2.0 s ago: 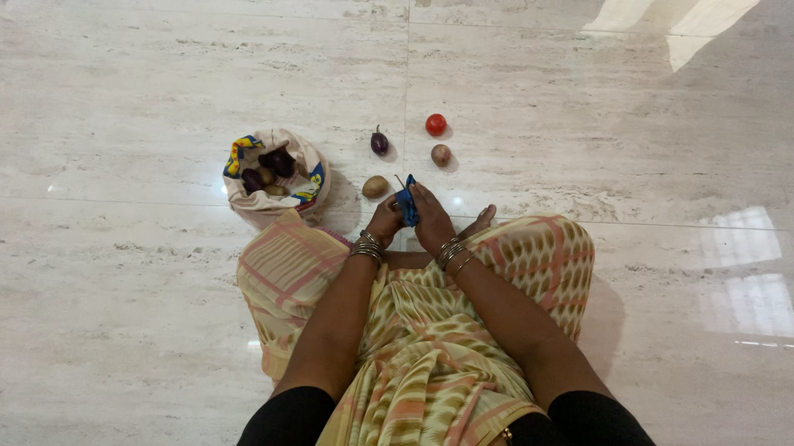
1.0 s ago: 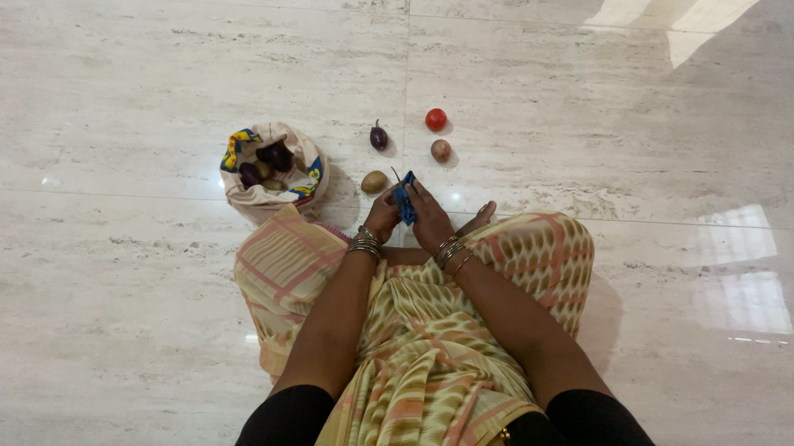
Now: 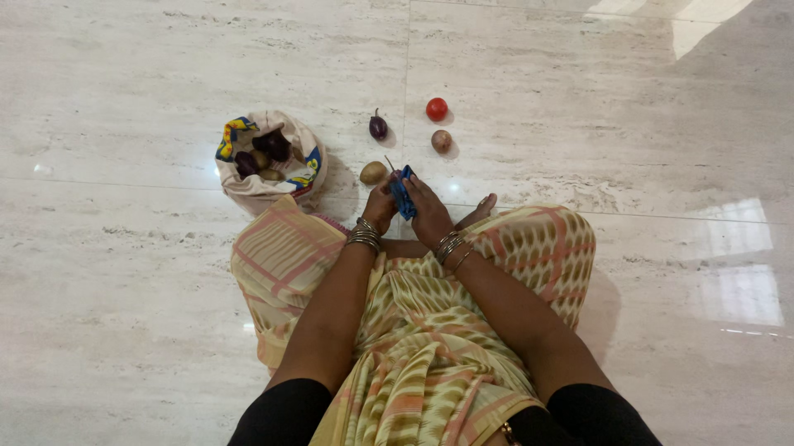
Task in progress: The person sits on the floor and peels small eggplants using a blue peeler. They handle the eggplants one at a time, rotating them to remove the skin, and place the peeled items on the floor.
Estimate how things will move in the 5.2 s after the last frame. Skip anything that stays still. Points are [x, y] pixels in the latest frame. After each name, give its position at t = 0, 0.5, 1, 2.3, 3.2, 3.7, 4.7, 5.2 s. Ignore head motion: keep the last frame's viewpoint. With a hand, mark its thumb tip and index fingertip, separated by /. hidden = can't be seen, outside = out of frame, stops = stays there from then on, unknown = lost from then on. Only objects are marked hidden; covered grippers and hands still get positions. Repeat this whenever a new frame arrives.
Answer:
purple eggplant with long stem: [396, 181] [402, 184] [399, 154] [416, 125] [421, 145] [413, 143] [414, 139] [417, 145]
blue cloth: [404, 193] [413, 188] [404, 171] [419, 156] [418, 179] stops
left hand: [402, 187]/[402, 174] [408, 193]/[407, 176] [402, 168]/[396, 153] [413, 164]/[408, 137] [415, 190]/[413, 165] [405, 178]/[397, 166] [404, 178]/[402, 162] [415, 185]/[414, 167]
right hand: [420, 210]/[405, 179] [426, 201]/[418, 175] [422, 190]/[406, 158] [416, 164]/[424, 140] [426, 189]/[422, 160] [429, 200]/[419, 167] [425, 194]/[422, 165] [422, 190]/[420, 161]

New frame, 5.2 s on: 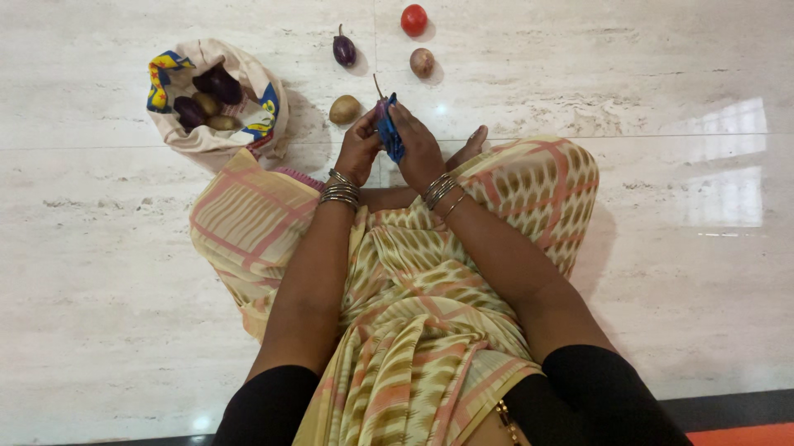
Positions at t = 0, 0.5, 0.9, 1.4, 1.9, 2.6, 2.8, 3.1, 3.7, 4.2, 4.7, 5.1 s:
purple eggplant with long stem: [382, 113] [374, 111] [378, 119] [379, 118] [364, 90] [371, 62] [373, 54] [375, 41] stops
blue cloth: [391, 129] [390, 132] [387, 135] [398, 125] [386, 133] [385, 124] [381, 124] [395, 115] [410, 100] [399, 101] [404, 101] [419, 95]
dark purple eggplant: [225, 85] [225, 85] [225, 85] [225, 85] [225, 85] [225, 85] [225, 85] [225, 85] [225, 85] [210, 74] [194, 62] [371, 120]
left hand: [387, 130]/[386, 105] [380, 125]/[377, 109] [388, 136]/[387, 112] [385, 133]/[384, 105] [370, 98]/[359, 79] [348, 69]/[325, 56] [350, 64]/[322, 53] [326, 40]/[327, 32] [235, 97]/[202, 68] [235, 96]/[220, 57] [243, 56]/[243, 55] [369, 104]/[388, 112]
right hand: [397, 140]/[392, 103] [398, 144]/[397, 106] [395, 146]/[387, 110] [401, 134]/[399, 103] [397, 142]/[390, 109] [399, 142]/[397, 111] [396, 142]/[390, 113] [409, 132]/[399, 102] [423, 114]/[417, 82] [411, 115]/[404, 79] [409, 121]/[409, 99] [425, 104]/[420, 97]

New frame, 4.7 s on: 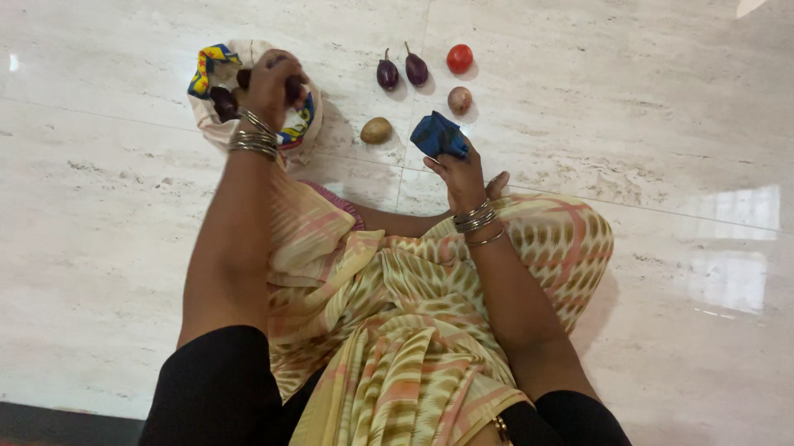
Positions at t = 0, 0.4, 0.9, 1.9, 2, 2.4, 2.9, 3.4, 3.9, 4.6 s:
blue cloth: [438, 136] [453, 134] [413, 172] [418, 169] [417, 171] [424, 172] [449, 148] [415, 159] [439, 155] [417, 167]
dark purple eggplant: [294, 88] [458, 176] [464, 174] [470, 180] [467, 178] [480, 191] [467, 185] [452, 168] [464, 182] [453, 172]
left hand: [294, 65]/[294, 63] [407, 134]/[423, 145] [388, 134]/[408, 136] [406, 140]/[408, 125] [412, 148]/[407, 125] [409, 142]/[427, 146] [398, 134]/[419, 141] [393, 133]/[411, 135] [406, 139]/[423, 145] [397, 134]/[411, 139]
right hand: [439, 155]/[442, 135] [458, 143]/[454, 136] [421, 187]/[411, 168] [433, 184]/[421, 162] [438, 184]/[418, 161] [432, 181]/[442, 150] [444, 156]/[450, 150] [429, 182]/[413, 161] [441, 168]/[437, 142] [423, 187]/[410, 172]

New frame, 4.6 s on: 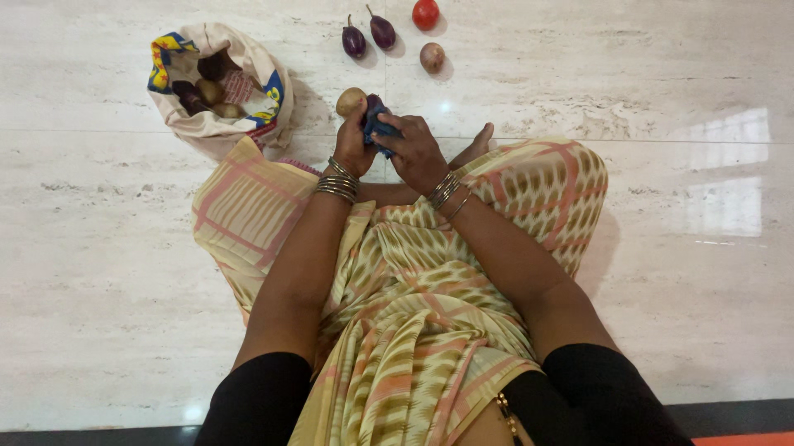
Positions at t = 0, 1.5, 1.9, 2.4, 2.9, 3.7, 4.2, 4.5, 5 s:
blue cloth: [382, 130] [405, 112] [402, 113] [397, 123] [417, 113] [410, 114] [400, 117] [398, 125] [419, 112]
dark purple eggplant: [372, 110] [392, 117] [389, 114] [382, 106] [400, 119] [397, 121] [386, 108] [381, 105] [406, 125]
left hand: [361, 99]/[377, 103] [379, 110]/[396, 94] [382, 110]/[387, 91] [376, 107]/[383, 91] [393, 121]/[399, 98] [391, 126]/[396, 97] [386, 117]/[388, 93] [379, 111]/[382, 88] [402, 136]/[406, 101]
right hand: [393, 151]/[375, 136] [416, 130]/[402, 104] [414, 133]/[398, 106] [410, 140]/[392, 117] [422, 122]/[414, 100] [420, 129]/[409, 108] [411, 134]/[397, 109] [408, 143]/[390, 120] [425, 125]/[413, 100]

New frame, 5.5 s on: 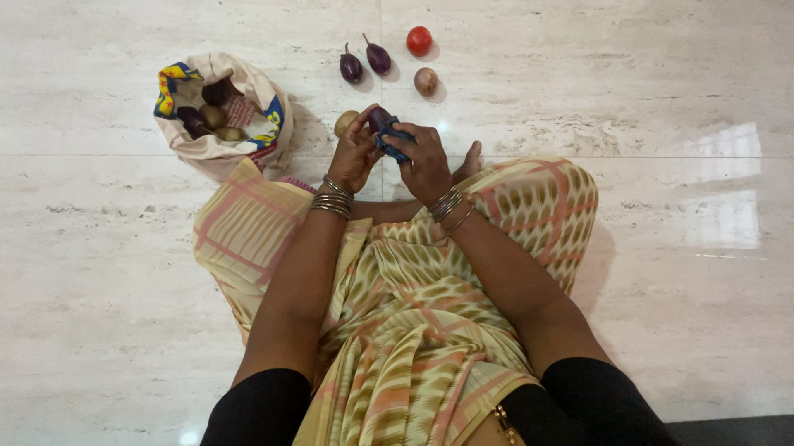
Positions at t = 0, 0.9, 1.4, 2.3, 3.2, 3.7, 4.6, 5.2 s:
blue cloth: [393, 140] [397, 136] [408, 130] [400, 140] [397, 143] [412, 135] [408, 137] [400, 141]
dark purple eggplant: [380, 121] [382, 123] [395, 136] [385, 122] [376, 122] [403, 148] [392, 131] [389, 134]
left hand: [382, 135]/[376, 104] [381, 135]/[380, 111] [391, 141]/[391, 110] [378, 133]/[380, 106] [374, 130]/[374, 111] [397, 152]/[401, 122] [385, 144]/[385, 112] [386, 141]/[392, 123]
right hand: [403, 156]/[386, 136] [404, 153]/[388, 130] [416, 144]/[403, 120] [411, 150]/[395, 128] [404, 157]/[388, 136] [420, 148]/[408, 123] [415, 148]/[402, 129] [410, 156]/[394, 139]

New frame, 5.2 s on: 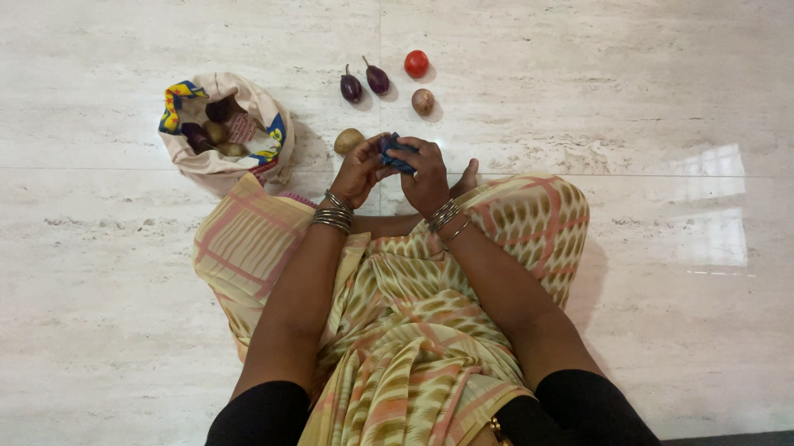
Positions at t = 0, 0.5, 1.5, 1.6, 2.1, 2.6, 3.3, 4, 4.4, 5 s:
left hand: [383, 153]/[389, 137] [383, 152]/[385, 124] [378, 149]/[378, 124] [384, 152]/[386, 128] [384, 153]/[385, 130] [387, 159]/[388, 131] [377, 151]/[369, 125] [391, 160]/[395, 143] [373, 145]/[374, 132] [388, 154]/[393, 132]
right hand: [407, 168]/[391, 152] [413, 163]/[399, 145] [408, 165]/[395, 147] [411, 164]/[399, 146] [408, 166]/[393, 144] [412, 164]/[398, 143] [401, 172]/[386, 150] [411, 162]/[401, 141] [403, 171]/[386, 148] [412, 158]/[402, 139]

